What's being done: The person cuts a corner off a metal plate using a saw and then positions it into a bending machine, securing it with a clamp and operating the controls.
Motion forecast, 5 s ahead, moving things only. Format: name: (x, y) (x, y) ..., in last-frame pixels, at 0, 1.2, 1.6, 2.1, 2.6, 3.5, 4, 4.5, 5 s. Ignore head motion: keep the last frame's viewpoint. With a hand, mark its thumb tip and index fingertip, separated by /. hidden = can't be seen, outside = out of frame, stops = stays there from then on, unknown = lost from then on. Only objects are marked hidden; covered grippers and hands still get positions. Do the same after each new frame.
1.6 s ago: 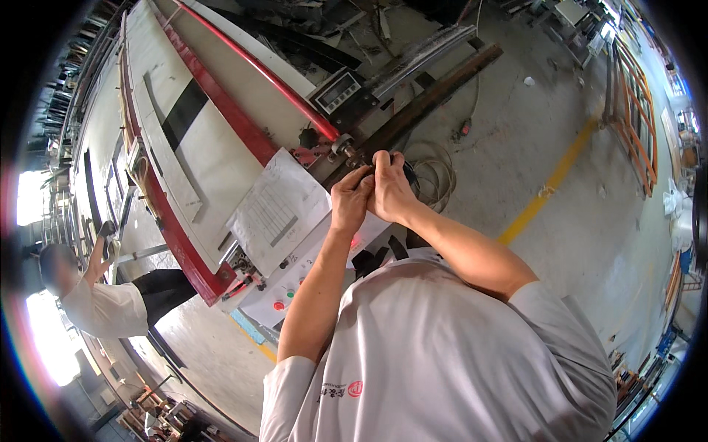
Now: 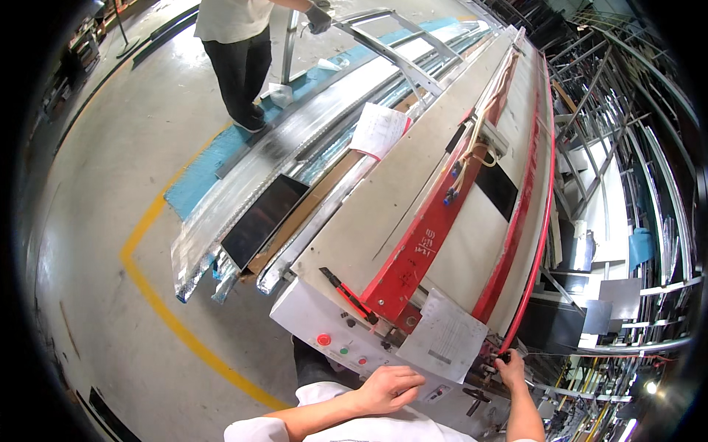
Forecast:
black rectangular plate: (497, 189) (497, 189) (497, 189) (494, 185) (495, 178) (494, 176) (493, 175) (498, 182) (495, 170)
left hand: (416, 390)/(423, 383) (377, 180)/(380, 184) (430, 142)/(427, 144) (433, 148)/(434, 148) (445, 154)/(442, 155) (444, 152)/(445, 155) (444, 152)/(443, 155) (437, 145)/(437, 144) (442, 155)/(442, 155)
right hand: (500, 357)/(508, 355) (503, 336)/(509, 337) (493, 239)/(499, 230) (484, 211)/(494, 207) (493, 215)/(500, 210) (494, 214)/(501, 208) (494, 214)/(501, 207) (495, 212)/(504, 207) (488, 203)/(496, 199)

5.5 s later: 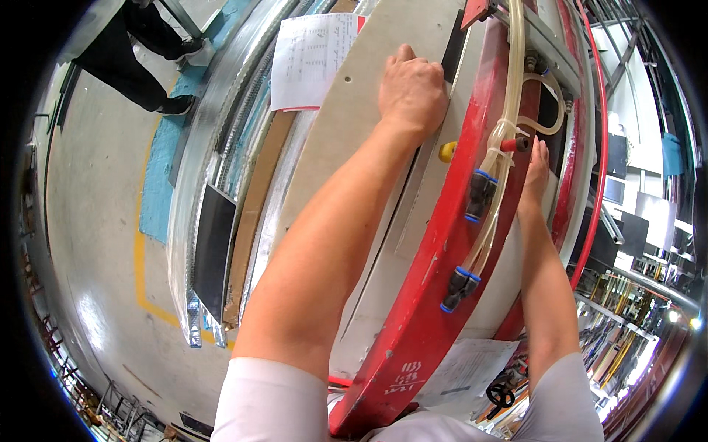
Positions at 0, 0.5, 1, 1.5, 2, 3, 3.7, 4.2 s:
black rectangular plate: (544, 108) (543, 111) (541, 114) (540, 123) stops
left hand: (437, 83)/(433, 83) (437, 85)/(434, 84) (429, 79)/(432, 73) (314, 310)/(333, 281) (306, 440)/(313, 430) outside (236, 409)/(242, 404) (247, 411)/(253, 404)

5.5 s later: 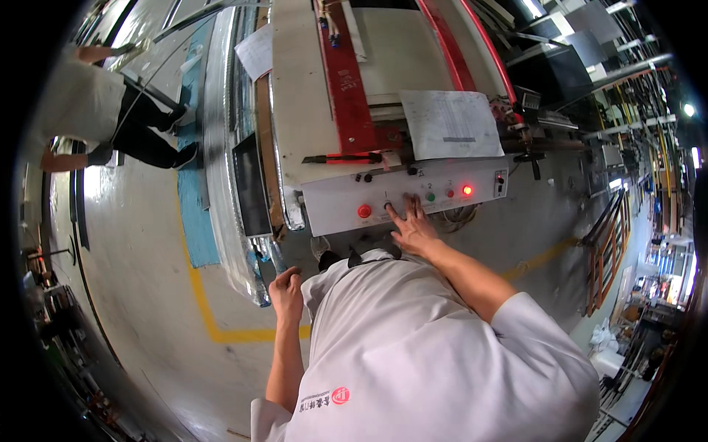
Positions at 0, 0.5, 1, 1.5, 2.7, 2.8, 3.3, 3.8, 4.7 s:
left hand: (294, 277)/(297, 272) (301, 279)/(304, 275) (287, 304)/(291, 304) (286, 301)/(290, 301) (293, 299)/(296, 300) (294, 300)/(297, 301) (295, 298)/(298, 300) (293, 298)/(296, 300) (301, 296)/(305, 298)
right hand: (394, 234)/(390, 207) (409, 227)/(427, 200) (412, 228)/(432, 200) (413, 230)/(431, 200) (415, 232)/(430, 201) (415, 231)/(430, 201) (418, 230)/(431, 201) (418, 230)/(429, 202) (420, 229)/(428, 218)

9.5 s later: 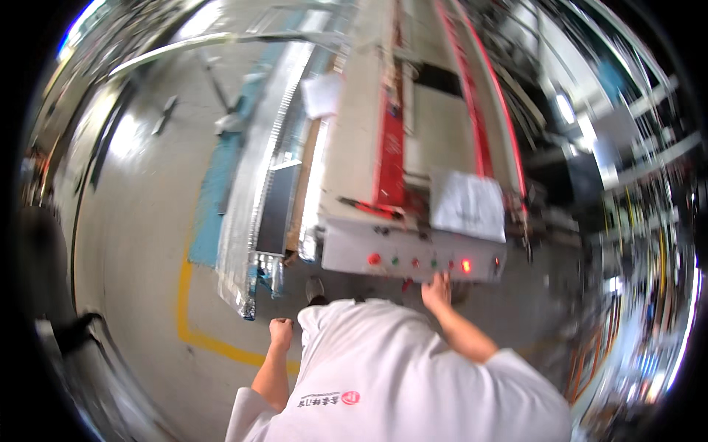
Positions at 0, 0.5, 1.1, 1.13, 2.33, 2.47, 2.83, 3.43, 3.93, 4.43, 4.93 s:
left hand: (289, 323)/(291, 327) (284, 325)/(285, 328) (291, 326)/(292, 327) (291, 326)/(292, 327) (280, 322)/(283, 323) (285, 324)/(287, 326) (288, 323)/(290, 324) (286, 324)/(287, 326) (281, 320)/(283, 321) (278, 318)/(280, 320) (287, 309)/(288, 313)
right hand: (426, 284)/(436, 275) (430, 287)/(452, 268) (438, 287)/(454, 267) (438, 287)/(454, 268) (424, 242)/(423, 240) (424, 241)/(423, 240) (427, 239)/(424, 236) (438, 236)/(433, 233) (434, 253)/(431, 253) (444, 294)/(442, 293) (463, 303)/(461, 301)

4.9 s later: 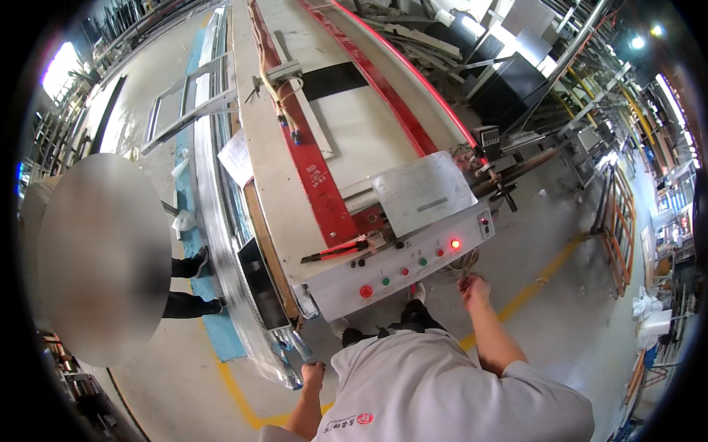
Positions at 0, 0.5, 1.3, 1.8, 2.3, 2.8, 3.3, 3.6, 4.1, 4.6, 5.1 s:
long white strip: (301, 94) (301, 94) (320, 95) (325, 86) (329, 73) (336, 63) (371, 62) (382, 74) (386, 79) stops
left hand: (322, 364)/(324, 366) (333, 356)/(335, 356) (289, 312)/(293, 306) (283, 305)/(286, 298) (238, 147)/(241, 153) (256, 107)/(251, 109) (228, 143)/(227, 148) (215, 234)/(213, 239) (260, 261)/(254, 262) (470, 168)/(473, 163) (463, 156)/(453, 156)
right hand: (471, 276)/(468, 275) (461, 188)/(457, 186) (349, 157)/(354, 133) (352, 133)/(364, 108) (391, 134)/(401, 110) (417, 158)/(435, 134) (418, 137)/(433, 118) (412, 141)/(428, 128) (501, 187)/(516, 182) (493, 199)/(497, 191) (492, 203)/(485, 195)

